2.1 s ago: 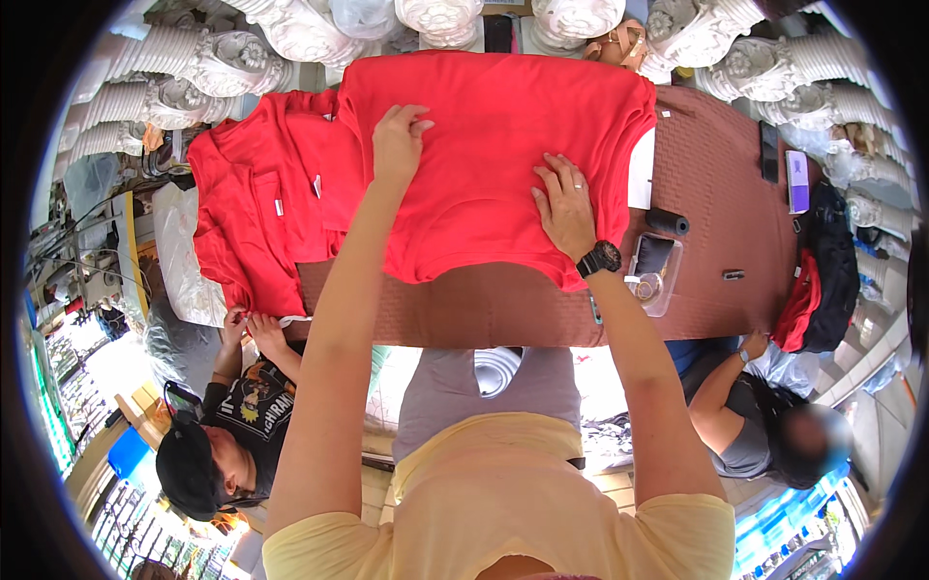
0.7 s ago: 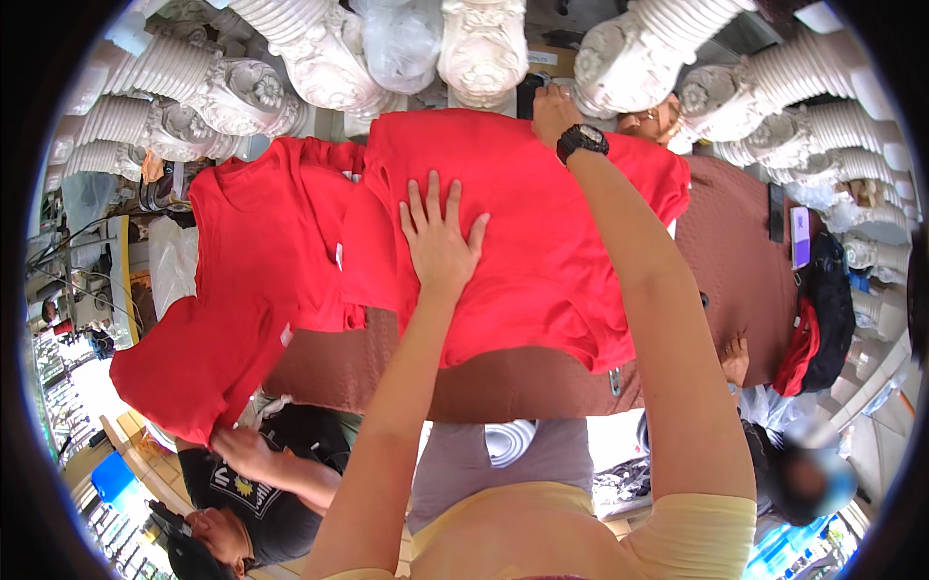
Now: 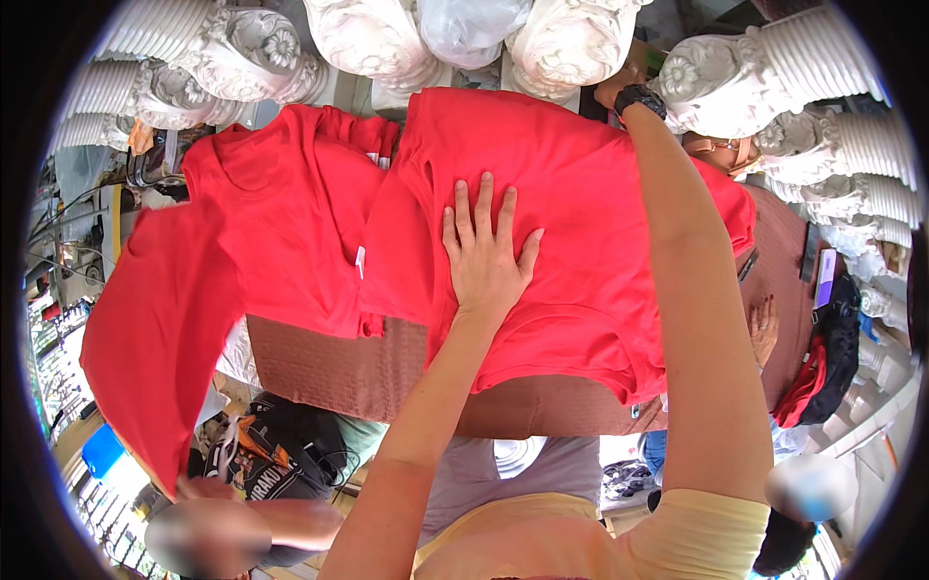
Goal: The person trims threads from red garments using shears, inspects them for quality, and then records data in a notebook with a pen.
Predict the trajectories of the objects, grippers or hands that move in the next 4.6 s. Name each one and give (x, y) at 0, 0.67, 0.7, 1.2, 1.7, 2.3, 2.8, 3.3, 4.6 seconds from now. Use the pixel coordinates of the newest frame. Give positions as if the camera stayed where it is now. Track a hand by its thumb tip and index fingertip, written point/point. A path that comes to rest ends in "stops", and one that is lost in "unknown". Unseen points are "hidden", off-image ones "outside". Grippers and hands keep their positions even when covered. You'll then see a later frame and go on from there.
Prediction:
pink spiral notebook: hidden hidden hidden hidden (690, 177) (650, 235) (643, 319) (559, 416) (558, 411)
black plastic case: hidden hidden hidden hidden (710, 176) (653, 191) (547, 215) stops
right hand: (599, 85)/(601, 56) (587, 70)/(594, 59) (589, 68)/(598, 58) (613, 71)/(622, 55) (721, 179)/(745, 171) (669, 201)/(677, 183) (662, 292)/(664, 268) (566, 398)/(573, 382) (595, 437)/(596, 433)

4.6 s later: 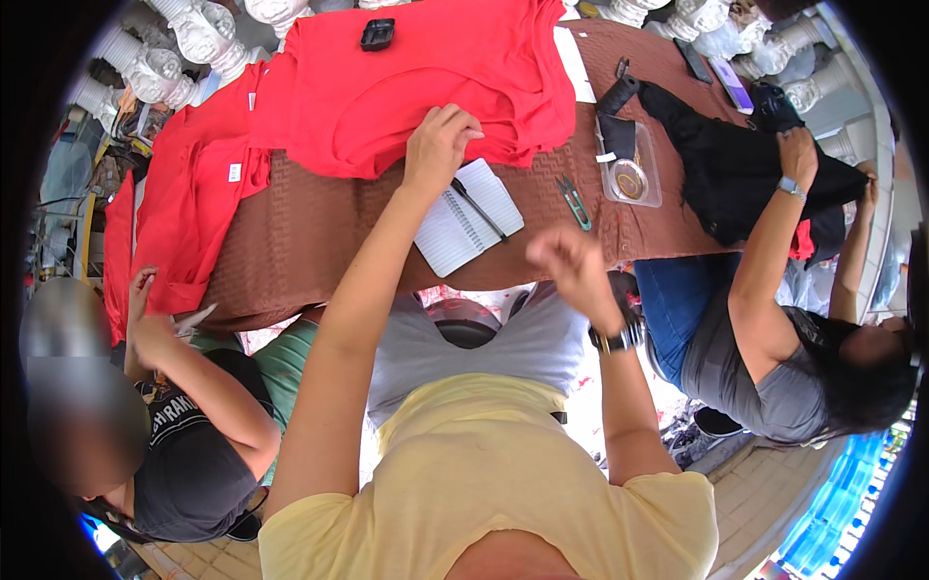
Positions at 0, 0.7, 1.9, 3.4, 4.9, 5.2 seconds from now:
pink spiral notebook: (464, 217) (456, 211) (491, 208) (488, 210) stops
black pen: (479, 209) (477, 204) (516, 179) (493, 176) (488, 233) (489, 246)
left hand: (474, 132)/(471, 126) (471, 270)/(475, 255) (504, 250)/(491, 215) (477, 244)/(454, 220) (449, 245)/(447, 232) (449, 239)/(449, 241)
right hand: (537, 250)/(538, 248) (498, 231)/(504, 219) (471, 165)/(480, 166) (459, 188)/(475, 188) (488, 191)/(463, 238) (485, 207)/(466, 249)

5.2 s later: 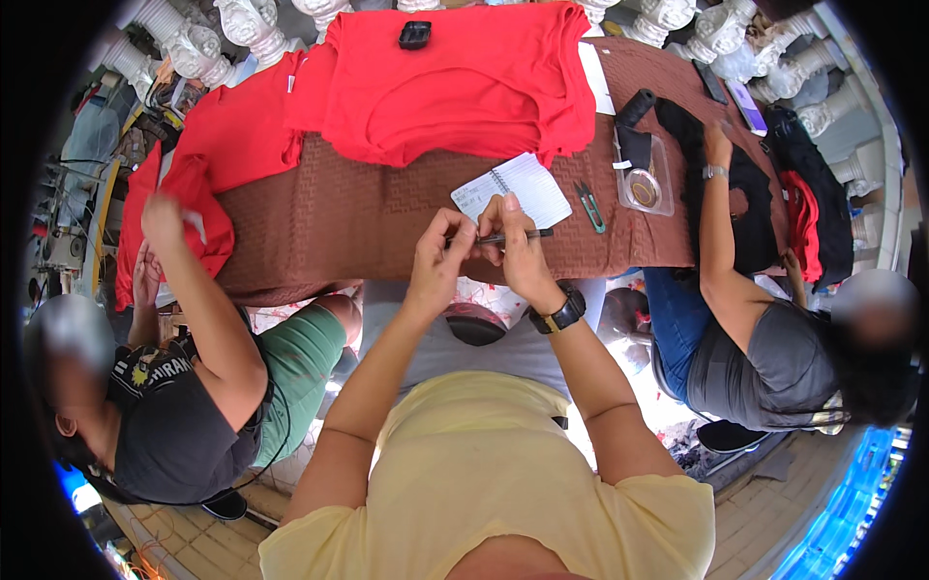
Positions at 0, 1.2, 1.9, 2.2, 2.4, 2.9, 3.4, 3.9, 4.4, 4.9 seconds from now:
pink spiral notebook: (511, 196) (511, 196) (503, 206) (505, 202) (499, 198) outside outside outside outside outside
black pen: (508, 236) (520, 191) (507, 213) (500, 153) (494, 112) (478, 11) (464, 11) (451, 11) (416, 119) hidden
left hand: (471, 225)/(471, 228) (472, 317)/(470, 297) (498, 229)/(463, 196) (510, 221)/(488, 195) (503, 226)/(498, 208) (389, 210)/(376, 195) (402, 231)/(390, 217) (398, 186)/(362, 155) (428, 134)/(398, 79) (414, 129)/(381, 100)
right hand: (508, 195)/(486, 236) (541, 202)/(548, 185) (519, 210)/(555, 196) (517, 194)/(526, 207) (508, 212)/(519, 212) outside outside outside (413, 67)/(416, 63) outside

